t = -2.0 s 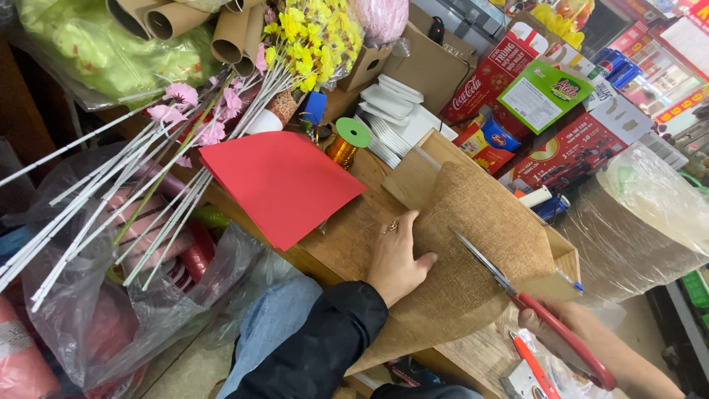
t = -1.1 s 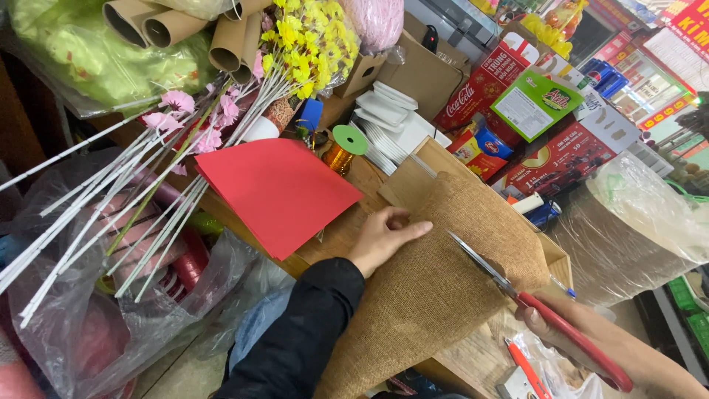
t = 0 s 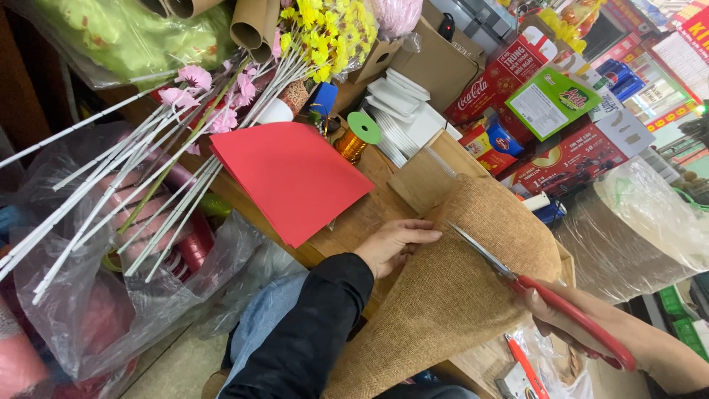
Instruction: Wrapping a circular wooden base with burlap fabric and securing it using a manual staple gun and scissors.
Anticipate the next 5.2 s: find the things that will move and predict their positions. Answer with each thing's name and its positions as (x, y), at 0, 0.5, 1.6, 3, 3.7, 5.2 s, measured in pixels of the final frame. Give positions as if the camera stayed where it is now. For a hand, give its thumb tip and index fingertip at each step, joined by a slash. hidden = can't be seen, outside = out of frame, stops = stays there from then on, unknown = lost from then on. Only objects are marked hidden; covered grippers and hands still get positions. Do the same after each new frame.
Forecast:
red-handled scissors: (534, 289) (542, 290) (506, 272) (492, 362) stops
burlap-wrapped round base: (482, 253) (482, 254) (477, 251) (531, 268) (520, 252) (509, 250)
left hand: (437, 238)/(435, 228) (433, 234)/(434, 233) (427, 254)/(418, 242) (481, 291)/(545, 275) (479, 282)/(513, 239) (491, 220)/(511, 232)
right hand: (525, 297)/(519, 320) (525, 297)/(541, 325) (482, 274)/(520, 303) (534, 348)/(528, 337) (501, 316)/(508, 306) (536, 286)/(555, 271)

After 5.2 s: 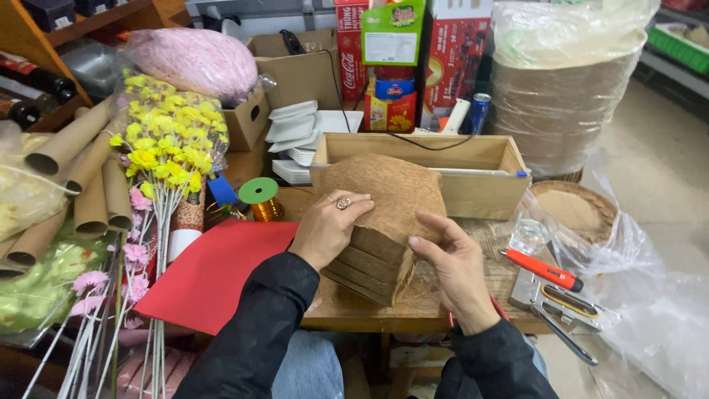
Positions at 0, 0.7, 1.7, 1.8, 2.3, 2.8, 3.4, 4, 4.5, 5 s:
burlap-wrapped round base: (377, 225) (371, 226) (370, 227) (369, 225) (380, 229) (381, 227) (382, 228) (381, 233) (379, 241) (385, 238)
left hand: (351, 211)/(373, 206) (339, 231)/(361, 210) (369, 251)/(371, 215) (365, 248)/(366, 215) (358, 241)/(356, 203) (356, 225)/(353, 202) (353, 204)/(351, 206) (336, 192)/(339, 195) (330, 256)/(341, 235) (349, 220)/(326, 214)
right hand: (409, 241)/(422, 212) (397, 247)/(410, 219) (376, 231)/(393, 191) (382, 233)/(397, 194) (409, 237)/(407, 196) (413, 224)/(412, 207) (415, 205)/(418, 205) (434, 198)/(427, 190) (438, 256)/(419, 245) (429, 225)/(448, 216)

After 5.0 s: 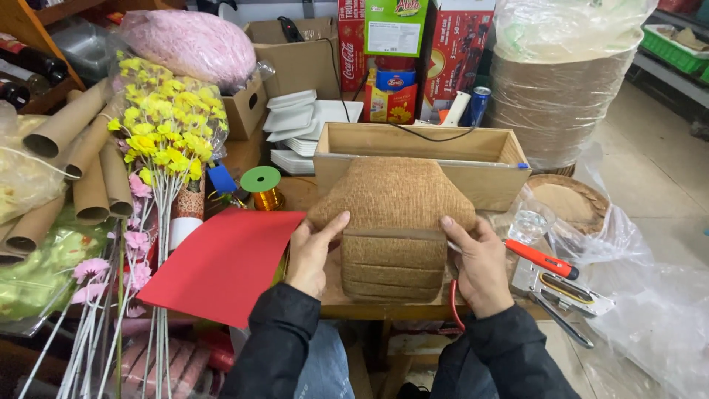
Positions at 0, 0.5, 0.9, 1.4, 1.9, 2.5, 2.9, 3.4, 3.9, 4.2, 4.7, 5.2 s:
burlap-wrapped round base: (393, 227) (393, 230) (393, 227) (392, 224) (393, 226) (393, 222) (392, 224) (394, 232) (396, 242) (399, 246) (399, 265) (400, 269)
left hand: (360, 209)/(333, 204) (357, 229)/(343, 220) (351, 222)/(337, 221) (343, 207)/(339, 202) (335, 217)/(328, 217) (335, 201)/(330, 192) (338, 201)/(331, 198) (338, 229)/(328, 215) (362, 263)/(340, 237) (366, 274)/(342, 243) (359, 318)/(332, 282) (366, 332)/(349, 316)
right hand: (438, 214)/(454, 206) (442, 218)/(450, 219) (445, 221)/(454, 217) (457, 220)/(465, 223) (455, 222)/(459, 219) (461, 211)/(461, 214) (467, 212)/(463, 201) (456, 233)/(463, 234) (450, 247)/(461, 249) (453, 258)/(461, 254) (462, 288)/(468, 277) (472, 296)/(477, 276)

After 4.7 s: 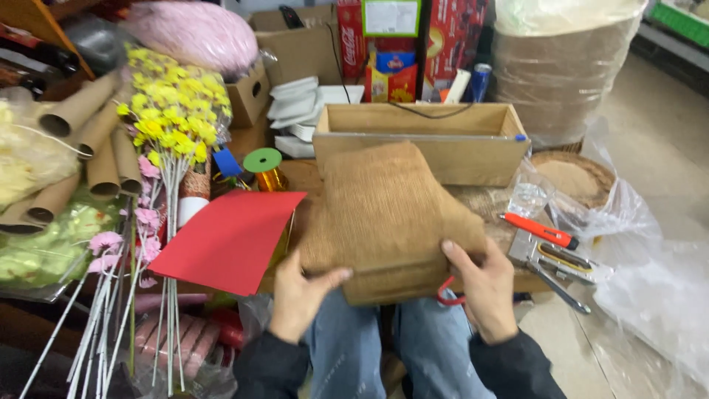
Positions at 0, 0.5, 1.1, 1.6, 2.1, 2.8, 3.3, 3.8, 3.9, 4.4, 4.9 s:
burlap-wrapped round base: (388, 224) (389, 227) (391, 224) (389, 224) (377, 199) (376, 181) (372, 179) (381, 178) stops
left hand: (349, 271)/(326, 241) (354, 281)/(340, 270) (349, 286)/(340, 283) (346, 283)/(339, 278) (327, 222)/(323, 211) (320, 178)/(290, 161) (334, 178)/(314, 151) (400, 198)/(337, 134) stops
right hand: (448, 244)/(456, 235) (459, 253)/(465, 235) (457, 251)/(466, 240) (454, 250)/(462, 237) (426, 224)/(432, 221) (421, 184)/(426, 181) (407, 193)/(416, 194) (392, 204)/(403, 200) (393, 203)/(404, 200) (510, 295)/(538, 250) (530, 301)/(544, 249)

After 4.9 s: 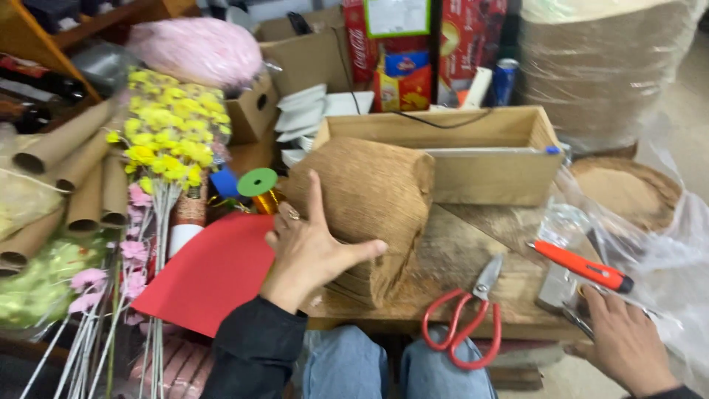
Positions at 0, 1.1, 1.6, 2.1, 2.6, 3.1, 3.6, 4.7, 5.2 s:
metal staple gun: (587, 299) (426, 275) (401, 269) (400, 272) (406, 261) (396, 259) (425, 248) (434, 240) (417, 226)
left hand: (384, 248)/(309, 170) (382, 249)/(309, 172) (370, 267)/(304, 177) (365, 271)/(295, 178) (366, 269)/(296, 180) (362, 275)/(301, 182) (362, 274)/(298, 183) (362, 274)/(301, 186) (362, 276)/(302, 188)
right hand: (567, 352)/(586, 287) (445, 294)/(436, 265) (410, 283)/(409, 256) (408, 279)/(402, 258) (433, 282)/(413, 247) (385, 271)/(405, 263) (423, 268)/(420, 245) (424, 259)/(422, 244) (409, 242)/(420, 247)

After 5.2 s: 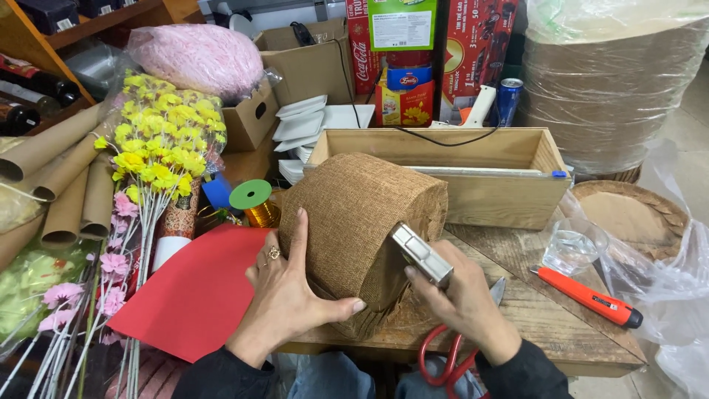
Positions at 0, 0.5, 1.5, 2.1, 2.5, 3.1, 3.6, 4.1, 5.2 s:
burlap-wrapped round base: (361, 237) (358, 236) (357, 235) (397, 253) (427, 249) (369, 276) (344, 293) (330, 294) (346, 308)
metal staple gun: (422, 257) (417, 252) (418, 257) (588, 311) (601, 348) (508, 281) (486, 279) hidden (529, 343)
left hand: (360, 307)/(298, 208) (359, 306)/(295, 207) (365, 306)/(295, 213) (427, 348)/(409, 295) (392, 297)/(353, 208) (315, 357)/(276, 279) (320, 235)/(330, 202) (334, 240)/(340, 198) (358, 262)/(358, 219)
right hand: (412, 273)/(424, 278) (390, 264)/(390, 243) (394, 255)/(403, 253) (580, 311)/(567, 296) (583, 345)/(592, 319) (491, 286)/(500, 288) (487, 298)/(497, 287) (392, 279)/(419, 244) (403, 298)/(398, 321)

